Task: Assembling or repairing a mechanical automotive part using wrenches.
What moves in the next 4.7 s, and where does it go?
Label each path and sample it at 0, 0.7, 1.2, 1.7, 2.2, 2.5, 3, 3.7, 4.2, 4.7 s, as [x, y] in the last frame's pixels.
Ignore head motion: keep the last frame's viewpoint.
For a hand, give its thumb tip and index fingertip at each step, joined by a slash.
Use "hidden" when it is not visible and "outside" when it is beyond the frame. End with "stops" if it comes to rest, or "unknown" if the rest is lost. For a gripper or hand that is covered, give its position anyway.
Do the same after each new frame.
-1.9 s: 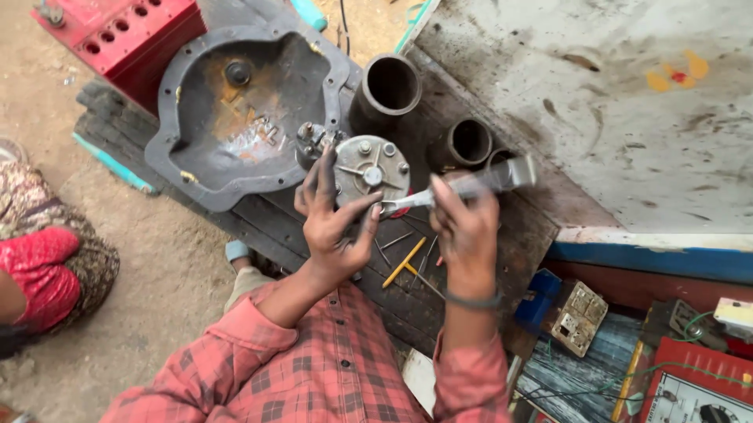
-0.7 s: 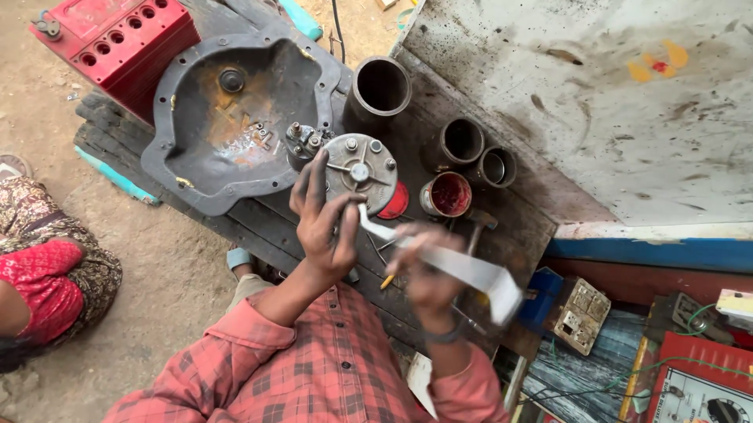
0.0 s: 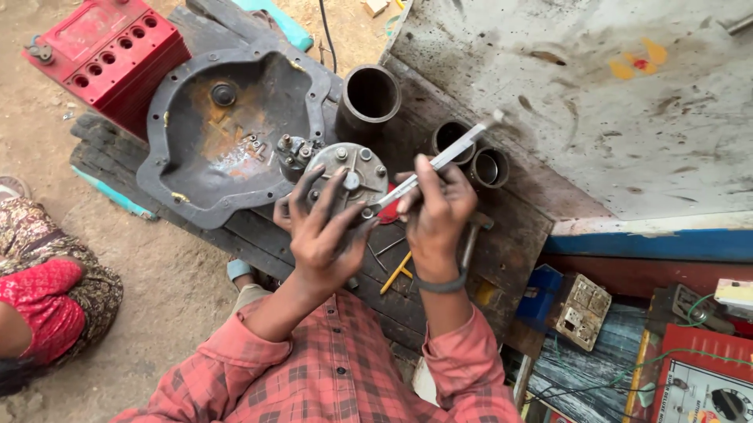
silver ring wrench: [429, 168] [438, 208] [317, 290] [294, 277] [349, 150] [404, 138] [396, 136] [330, 133] [411, 161] [392, 291]
starter motor with round metal end cap: [349, 181] [344, 182] [351, 183] [353, 190] [338, 192] [350, 183] stops
left hand: [373, 219]/[362, 202] [357, 221]/[352, 208] [374, 213]/[366, 195] [371, 222]/[365, 205] [369, 223]/[360, 211] [368, 228]/[359, 198] [366, 219]/[356, 206] [365, 219]/[344, 196] [359, 217]/[356, 203] [351, 215]/[354, 206]
right hand: [429, 160]/[425, 164] [413, 201]/[412, 201] [314, 308]/[302, 288] [279, 303]/[279, 291] [331, 135]/[342, 121] [404, 109]/[408, 105] [401, 108]/[404, 108] [311, 116]/[316, 96] [422, 134]/[429, 115] [384, 301]/[391, 295]

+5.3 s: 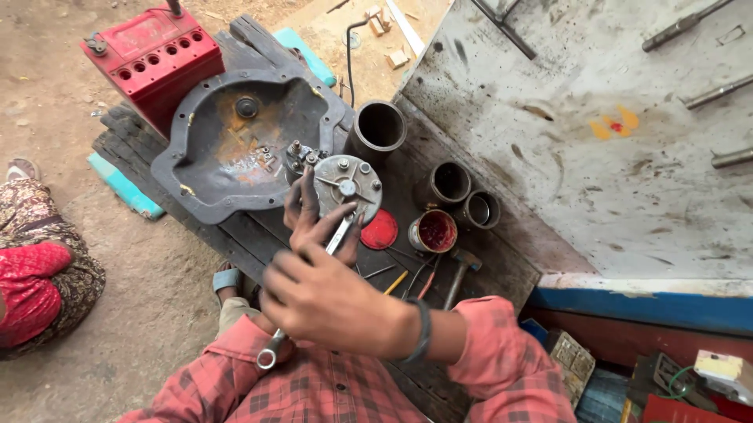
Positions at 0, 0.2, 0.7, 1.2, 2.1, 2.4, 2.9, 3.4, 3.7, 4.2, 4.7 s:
silver ring wrench: [313, 280] [308, 277] [325, 148] [312, 147] [397, 166] [425, 234] [324, 290] [267, 190] [301, 162] [326, 150] [320, 149]
starter motor with round metal end cap: [345, 189] [343, 189] [336, 195] [339, 195] [344, 191] [348, 192] [345, 192] [347, 195] [334, 205] [347, 199] [347, 195]
left hand: [362, 222]/[355, 204] [362, 219]/[352, 204] [358, 223]/[353, 207] [355, 225]/[344, 205] [356, 230]/[355, 216] [357, 229]/[355, 214] [365, 227]/[356, 210] [355, 230]/[348, 221] [356, 225]/[343, 210] [369, 241]/[291, 161] [318, 197]/[297, 115]
right hand: [286, 315]/[278, 291] [310, 314]/[289, 308] [301, 127]/[302, 128] [283, 128]/[285, 132] [404, 135]/[400, 133] [445, 230]/[448, 225] [302, 328]/[307, 305] [245, 178]/[258, 175] [260, 139]/[286, 133] [287, 124]/[295, 135] [297, 129]/[284, 113]

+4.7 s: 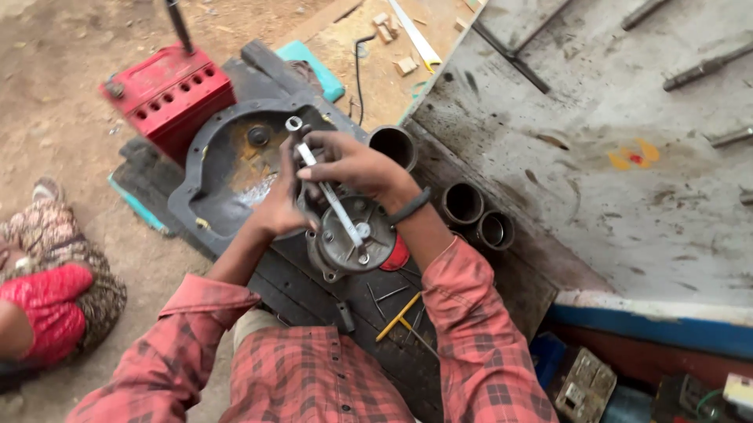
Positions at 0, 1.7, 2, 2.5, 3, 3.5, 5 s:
silver ring wrench: [328, 192] [478, 258] [444, 232] [452, 208] [354, 132] [323, 132] [284, 266]
starter motor with round metal end cap: [355, 233] [328, 202] [355, 217] [342, 204] [330, 219] [328, 219] [348, 228]
left hand: [326, 237]/[304, 153] [302, 236]/[279, 205] [313, 239]/[299, 217] [297, 227]/[309, 181] [288, 237]/[304, 184] [323, 212]/[314, 192] [342, 221]/[338, 194]
right hand: [305, 174]/[291, 156] [538, 233]/[520, 247] [502, 182]/[476, 201] [524, 167]/[488, 166] [389, 54]/[357, 77] [333, 51]/[307, 85] [241, 318]/[250, 308]

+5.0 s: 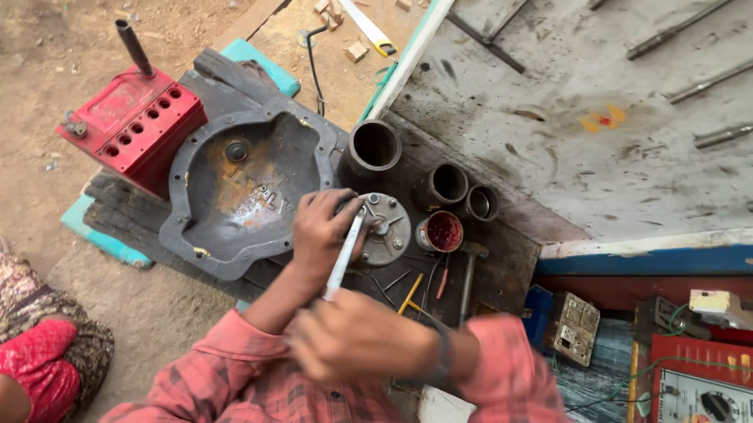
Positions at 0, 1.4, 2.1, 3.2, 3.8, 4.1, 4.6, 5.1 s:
silver ring wrench: [335, 280] [291, 256] [417, 225] [415, 228] [292, 161] [415, 193] [287, 236] [422, 198]
starter motor with round metal end cap: [376, 229] [365, 227] [362, 224] [358, 219] [363, 244] [358, 228] stops
left hand: [369, 223]/[362, 199] [363, 226]/[348, 200] [342, 210]/[340, 198] [347, 221]/[331, 195] [341, 242]/[338, 220] [331, 238]/[327, 209] [326, 249]/[326, 226] [328, 251]/[326, 220]
right hand: [308, 338]/[315, 327] [232, 307]/[235, 296] [453, 207]/[470, 233] [442, 214]/[462, 241] [246, 123]/[249, 119] [440, 151]/[461, 172] [200, 271]/[217, 268] [454, 158]/[472, 184]

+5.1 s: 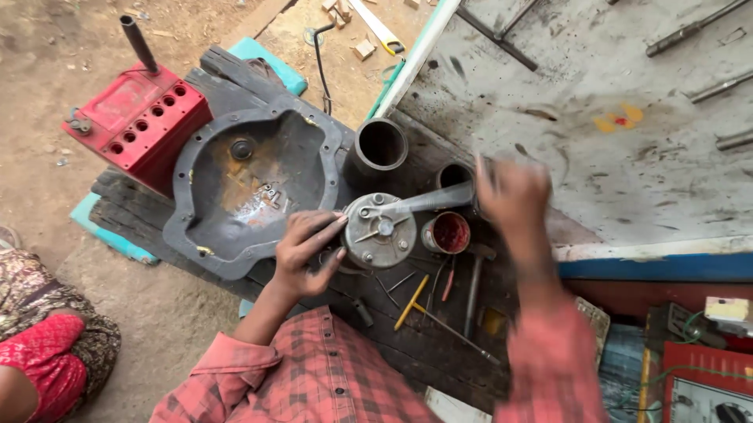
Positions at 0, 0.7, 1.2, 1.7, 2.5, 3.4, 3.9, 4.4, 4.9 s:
silver ring wrench: [438, 200] [325, 267] [406, 272] [400, 277] [327, 261] [411, 270] [418, 269] [423, 269] [419, 250]
starter motor with round metal end cap: [379, 230] [385, 236] [378, 234] [381, 231] [384, 229] [380, 230] [371, 246] [374, 237] [388, 223]
left hand: [343, 251]/[343, 220] [356, 231]/[343, 185] [357, 226]/[368, 198] [361, 227]/[367, 207] [369, 240]/[369, 202] [358, 211]/[357, 203] [376, 238]/[364, 207] [362, 227]/[358, 203] [358, 245]/[366, 218]
right hand: [471, 160]/[489, 187] [303, 293]/[346, 314] [393, 333]/[452, 324] [394, 359]/[452, 335] [268, 309]/[289, 310] [435, 297]/[458, 326] [223, 150]/[224, 147] [452, 259]/[460, 282] [481, 227]/[487, 257]

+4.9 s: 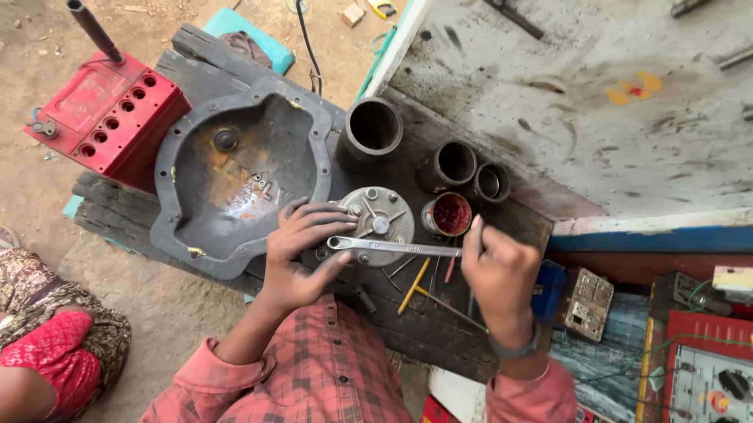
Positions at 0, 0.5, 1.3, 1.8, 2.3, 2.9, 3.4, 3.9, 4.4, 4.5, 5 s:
silver ring wrench: [412, 248] [429, 205] [414, 158] [422, 241] [374, 302] [332, 298] [339, 294] [353, 290] [320, 297] [294, 280] [339, 294]
starter motor with round metal end cap: [375, 227] [369, 231] [375, 230] [372, 221] [371, 253] [368, 250] [366, 247] [371, 250] [362, 250] [376, 244] [374, 249]
left hand: [346, 253]/[351, 224] [356, 228]/[351, 203] [356, 221]/[350, 206] [346, 217]/[356, 195] [351, 241]/[355, 209] [351, 235]/[352, 205] [320, 205]/[334, 205] [325, 250]/[335, 203] [325, 265]/[313, 214] [332, 273]/[315, 227] [336, 274]/[319, 234]
right hand: [475, 220]/[484, 251] [480, 165]/[489, 196] [433, 91]/[455, 109] [467, 264]/[471, 256] [358, 374]/[360, 368] [262, 385]/[234, 374] [277, 406]/[293, 373] [293, 392]/[299, 374] [270, 378]/[265, 365] [231, 363]/[223, 345] [260, 387]/[283, 384]

